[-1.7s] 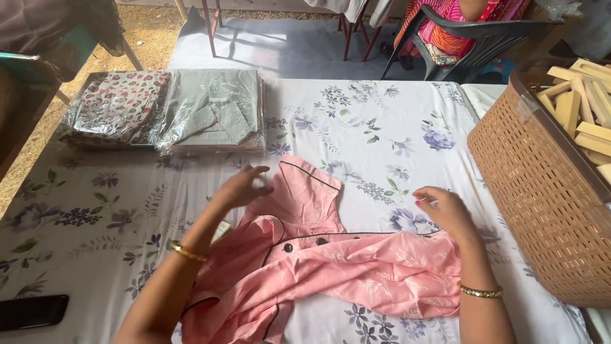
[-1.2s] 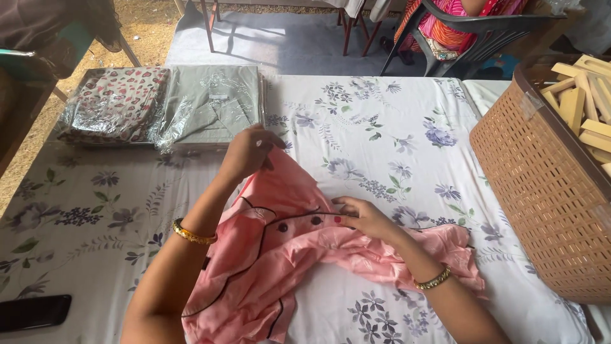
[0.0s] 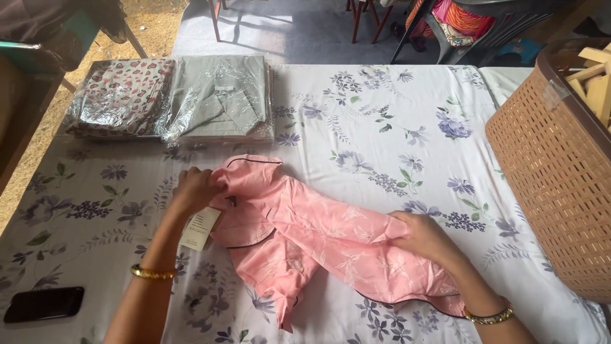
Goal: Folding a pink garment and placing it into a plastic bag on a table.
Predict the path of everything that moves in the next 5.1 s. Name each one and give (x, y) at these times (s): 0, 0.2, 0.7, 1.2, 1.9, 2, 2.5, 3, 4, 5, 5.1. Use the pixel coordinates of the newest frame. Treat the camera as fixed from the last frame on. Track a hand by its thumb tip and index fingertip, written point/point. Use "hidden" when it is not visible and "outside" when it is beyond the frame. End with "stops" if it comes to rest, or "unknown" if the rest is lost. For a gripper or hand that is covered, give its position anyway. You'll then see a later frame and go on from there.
pink pajama shirt with black piping: (320, 239) (322, 239) (321, 154) (336, 123) (335, 180) (338, 183) (332, 181) (335, 185) (346, 184) (332, 220) (330, 220)
left hand: (224, 185)/(219, 171) (259, 228)/(246, 194) (242, 104)/(240, 104) (217, 136)/(231, 121) (246, 264)/(251, 253) (244, 264)/(246, 255) (234, 278)/(245, 258) (225, 265)/(228, 255) (226, 247)/(243, 220) (179, 296)/(211, 271) (185, 306)/(215, 268)
right hand: (390, 249)/(382, 213) (398, 260)/(398, 229) (425, 170)/(420, 159) (463, 175)/(457, 173) (433, 261)/(427, 235) (443, 277)/(435, 243) (458, 260)/(457, 238) (480, 279)/(487, 278) (463, 264)/(455, 242) (488, 296)/(461, 269) (488, 293)/(461, 265)

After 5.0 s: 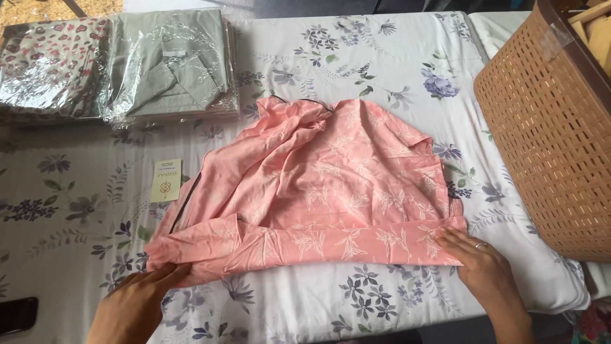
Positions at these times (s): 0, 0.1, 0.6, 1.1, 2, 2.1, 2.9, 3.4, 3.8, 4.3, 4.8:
pink pajama shirt with black piping: (310, 196) (307, 197) (308, 188) (309, 186) (310, 187) (310, 188) (309, 187) (307, 188) (307, 187) (307, 186) (311, 183)
left hand: (149, 292)/(183, 261) (158, 301)/(187, 258) (386, 238)/(408, 235) (425, 191)/(432, 185) (432, 174)/(425, 173) (434, 176)/(430, 167) (427, 184)/(430, 177) (428, 184)/(427, 178) (418, 185)/(429, 173) (411, 138)/(434, 128) (428, 113)/(429, 110)
right hand: (469, 260)/(442, 236) (469, 258)/(442, 232) (444, 173)/(440, 159) (442, 160)/(442, 154) (446, 174)/(441, 153) (446, 173)/(442, 154) (462, 170)/(466, 156) (450, 192)/(452, 180) (456, 174)/(463, 166) (453, 193)/(446, 166) (465, 241)/(465, 231)

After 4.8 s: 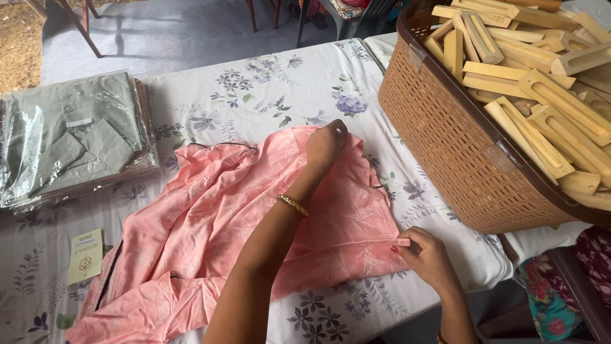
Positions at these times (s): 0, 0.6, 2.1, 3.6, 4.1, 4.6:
pink pajama shirt with black piping: (243, 225) (243, 226) (225, 260) (227, 242) (240, 234) (256, 209)
left hand: (341, 136)/(342, 134) (364, 157)/(364, 156) (121, 283)/(126, 266) (123, 140)/(102, 131) (102, 134)/(83, 120) (141, 146)/(121, 131)
right hand: (398, 250)/(397, 240) (399, 254)/(401, 248) (319, 233)/(317, 195) (309, 283)/(283, 264) (346, 188)/(344, 188) (352, 134)/(350, 128)

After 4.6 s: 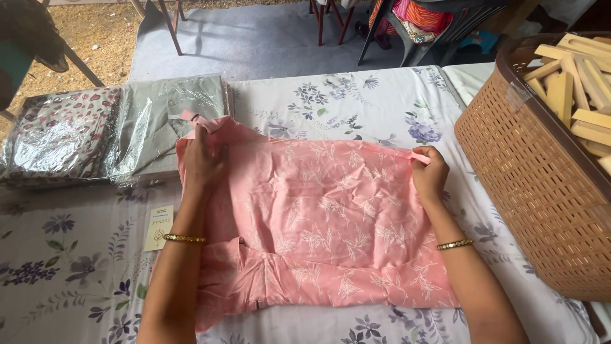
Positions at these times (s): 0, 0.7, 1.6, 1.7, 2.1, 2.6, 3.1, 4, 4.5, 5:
pink pajama shirt with black piping: (315, 220) (308, 227) (298, 252) (300, 254) (301, 257) (315, 258) (309, 239) (288, 242) (292, 242) (310, 243)
left hand: (222, 144)/(208, 129) (217, 150)/(209, 139) (162, 225)/(157, 203) (158, 241)/(154, 221) (151, 247)/(145, 235) (182, 217)/(190, 197) (156, 198)/(159, 193) (258, 239)/(264, 219) (252, 241)/(254, 222) (217, 222)/(214, 210)
right hand: (418, 158)/(417, 152) (421, 158)/(422, 157) (440, 210)/(441, 205) (443, 220)/(444, 213) (457, 221)/(457, 214) (424, 206)/(420, 189) (421, 189)/(423, 182) (414, 188)/(411, 183) (427, 191)/(425, 180) (379, 212)/(375, 194)

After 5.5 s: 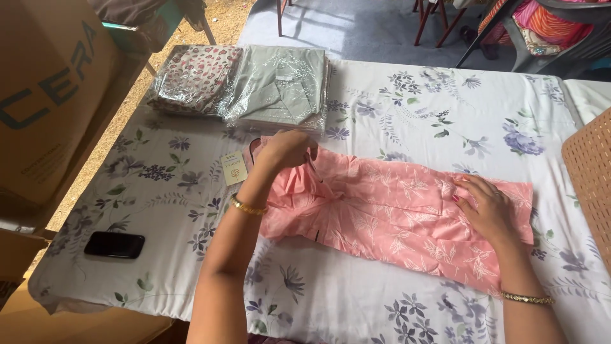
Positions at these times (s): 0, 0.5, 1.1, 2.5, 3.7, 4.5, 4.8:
pink pajama shirt with black piping: (382, 212) (380, 213) (376, 213) (387, 213) (384, 215) (365, 205) (366, 204)
left hand: (306, 158)/(314, 155) (260, 172)/(255, 166) (276, 214)/(273, 207) (304, 167)/(314, 149) (288, 212)/(299, 203) (353, 198)/(366, 189) (354, 198)/(362, 191)
right hand: (457, 201)/(458, 183) (454, 196)/(452, 180) (428, 203)/(427, 188) (430, 203)/(428, 193) (431, 204)/(428, 194) (517, 212)/(510, 205) (500, 237)/(501, 226)

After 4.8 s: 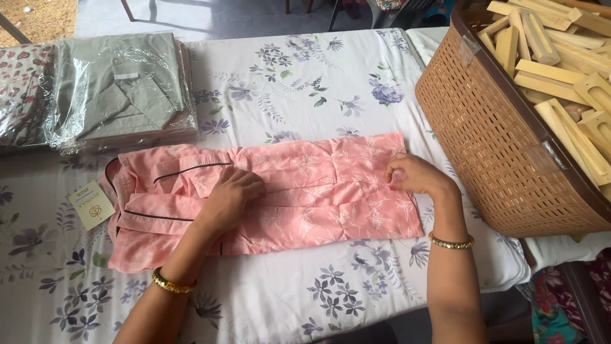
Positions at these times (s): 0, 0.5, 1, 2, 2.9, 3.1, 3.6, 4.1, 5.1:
pink pajama shirt with black piping: (269, 199) (266, 200) (267, 202) (267, 196) (244, 200) (240, 200) (235, 200) (231, 204) (206, 206)
left hand: (254, 198)/(260, 189) (242, 197)/(251, 189) (254, 211)/(259, 195) (377, 162)/(386, 150) (336, 172)/(334, 149) (320, 173)/(309, 144) (292, 174)/(298, 145) (294, 184)/(300, 178) (279, 196)/(274, 167)
right hand: (390, 190)/(389, 180) (401, 188)/(403, 180) (398, 178)/(405, 164) (394, 174)/(400, 161) (364, 191)/(356, 177) (338, 203)/(333, 169) (323, 222)/(317, 184) (329, 210)/(321, 182) (276, 191)/(272, 153)

